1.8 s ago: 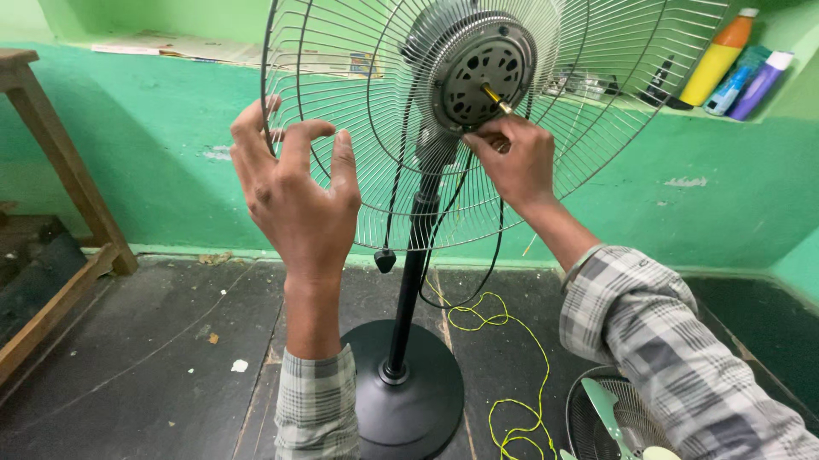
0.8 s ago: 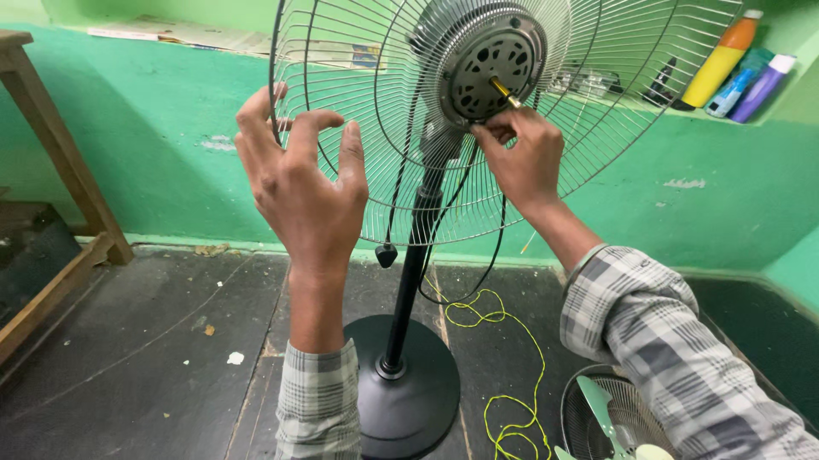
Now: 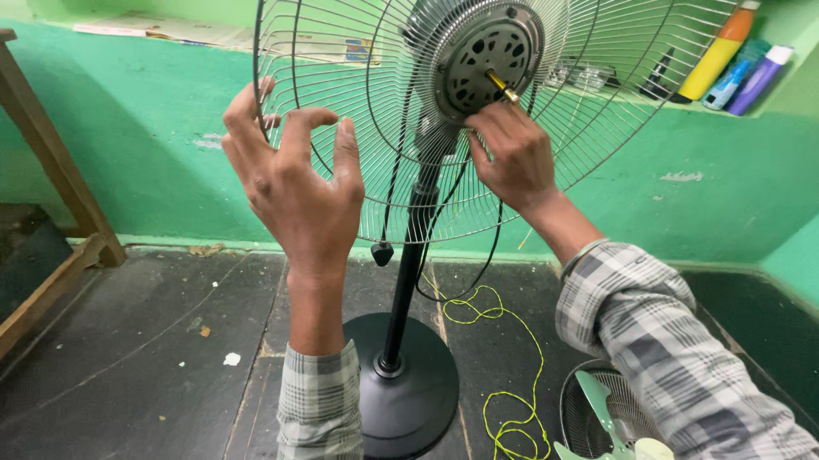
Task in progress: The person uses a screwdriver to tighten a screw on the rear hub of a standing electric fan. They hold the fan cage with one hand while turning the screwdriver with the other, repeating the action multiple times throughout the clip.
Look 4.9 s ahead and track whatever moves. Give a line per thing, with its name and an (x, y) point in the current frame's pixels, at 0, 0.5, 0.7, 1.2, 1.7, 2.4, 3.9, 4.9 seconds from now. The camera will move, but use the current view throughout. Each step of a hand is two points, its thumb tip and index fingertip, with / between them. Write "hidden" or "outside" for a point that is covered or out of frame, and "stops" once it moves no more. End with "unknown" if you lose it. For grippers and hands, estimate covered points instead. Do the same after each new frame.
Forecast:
right hand: (471, 136)/(472, 127) (466, 119)/(480, 123) (472, 124)/(476, 122) (465, 122)/(481, 125) (469, 120)/(485, 125) (471, 138)/(478, 127) (473, 120)/(484, 124) (488, 131)/(478, 127)

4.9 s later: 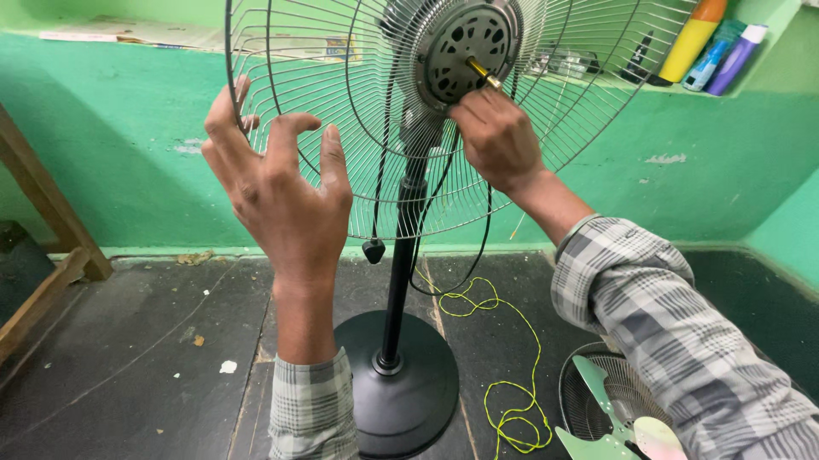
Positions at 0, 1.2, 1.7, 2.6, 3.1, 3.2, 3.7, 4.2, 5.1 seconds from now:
right hand: (467, 123)/(457, 119) (450, 126)/(462, 115) (454, 119)/(462, 112) (453, 118)/(460, 110) (450, 110)/(463, 115) (450, 113)/(462, 115) (446, 111)/(464, 117) (451, 120)/(459, 114) (448, 113)/(460, 117)

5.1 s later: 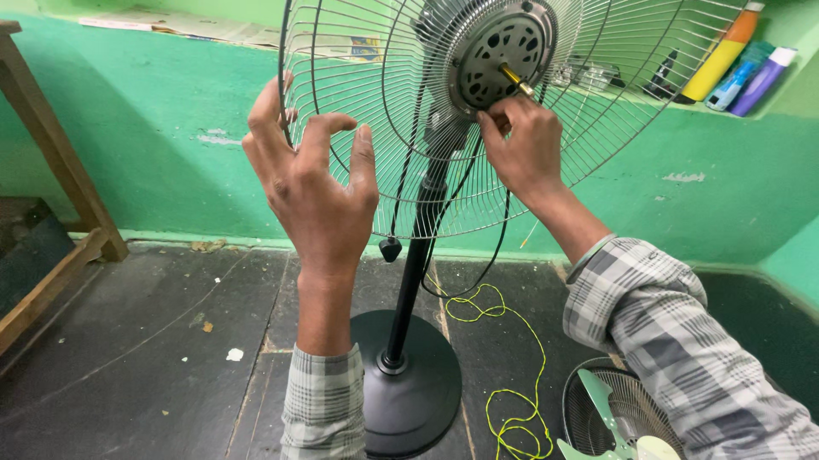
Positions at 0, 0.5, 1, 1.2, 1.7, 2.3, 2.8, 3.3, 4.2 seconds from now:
round wire fan cage: (503, 56) (504, 56) (503, 54) (505, 54) (503, 57) (504, 54) (508, 55) (509, 52) (465, 198)
left hand: (367, 130)/(352, 133) (366, 132)/(350, 135) (366, 127)/(351, 137) (365, 127)/(351, 136) (364, 129)/(350, 139) (367, 127)/(355, 138) (368, 130)/(354, 137) (365, 132)/(354, 140) (414, 220)/(416, 224)
right hand: (479, 115)/(490, 120) (479, 125)/(490, 114) (477, 113)/(488, 117) (477, 112)/(487, 111) (473, 109)/(490, 123) (481, 118)/(491, 115) (483, 112)/(493, 121) (481, 126)/(491, 118) (440, 384)/(448, 388)

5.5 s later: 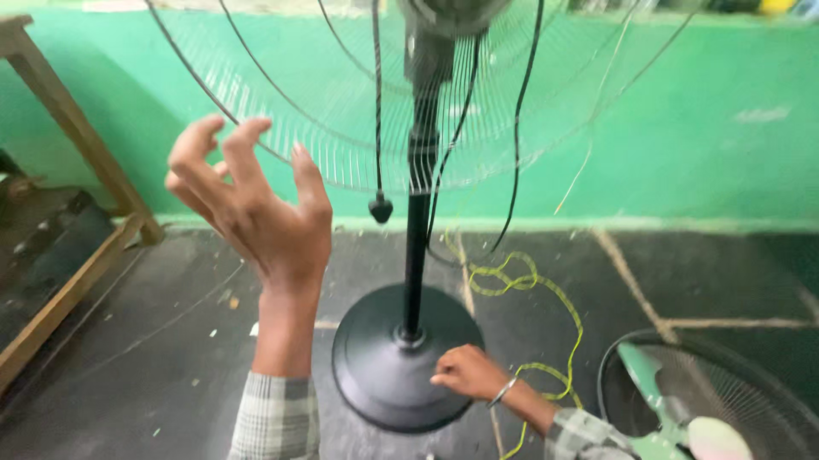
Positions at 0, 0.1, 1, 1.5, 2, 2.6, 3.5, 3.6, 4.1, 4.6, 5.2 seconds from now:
round wire fan cage: (448, 19) (448, 19) outside outside outside outside stops
left hand: (295, 153)/(267, 139) (295, 148)/(247, 119) (268, 127)/(170, 56) (268, 120)/(175, 51) (268, 120)/(177, 50) (271, 116)/(178, 49) (269, 119)/(177, 48) (269, 118)/(177, 46) (271, 118)/(182, 48) (271, 117)/(180, 47) (272, 117)/(186, 52)
right hand: (436, 380)/(443, 374) (434, 343)/(442, 334) outside outside outside outside outside outside outside outside outside

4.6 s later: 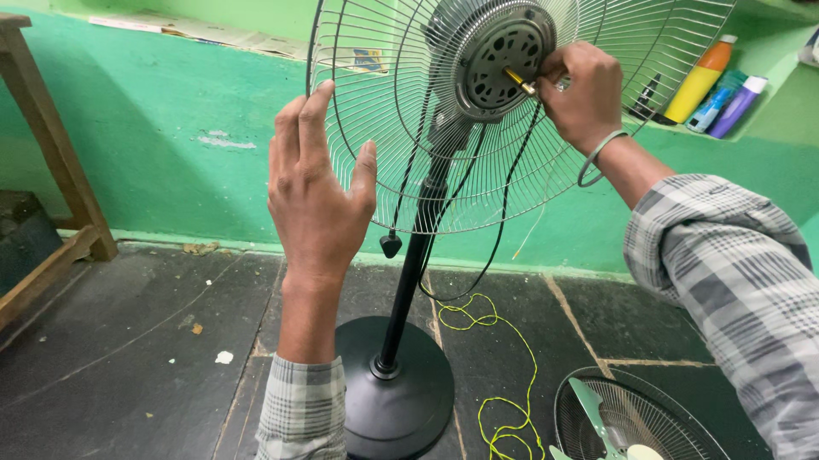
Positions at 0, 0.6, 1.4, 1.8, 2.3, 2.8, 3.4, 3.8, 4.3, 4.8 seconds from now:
left hand: (368, 148)/(325, 84) (369, 148)/(327, 88) (369, 148)/(327, 88) (370, 148)/(329, 89) (369, 147)/(327, 88) (368, 146)/(326, 88) (366, 143)/(325, 84) (342, 147)/(344, 170) (332, 148)/(349, 177) (335, 150)/(348, 178)

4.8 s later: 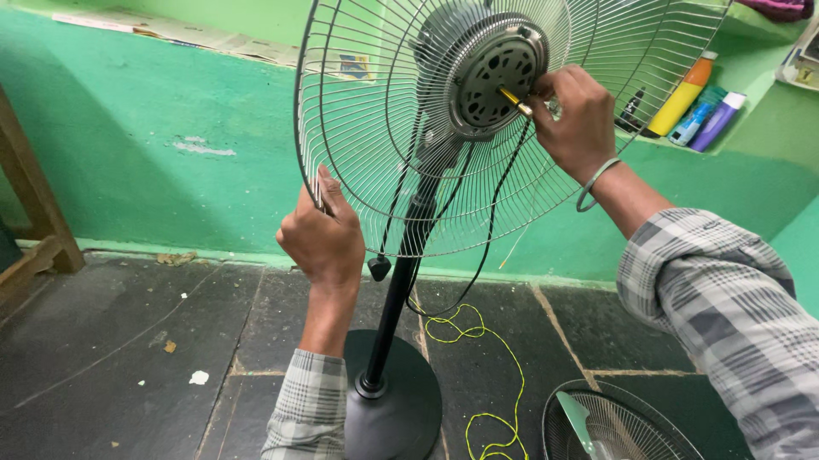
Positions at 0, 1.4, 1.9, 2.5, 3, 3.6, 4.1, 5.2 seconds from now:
round wire fan cage: (498, 78) (499, 78) (500, 80) (499, 82) (498, 82) (501, 83) (498, 82) (490, 96)
right hand: (532, 99)/(543, 89) (537, 99)/(547, 95) (540, 101)/(547, 98) (540, 102)/(547, 97) (539, 101)/(549, 104) (546, 106)/(547, 103) (540, 100)/(549, 99) (536, 114)/(538, 115)

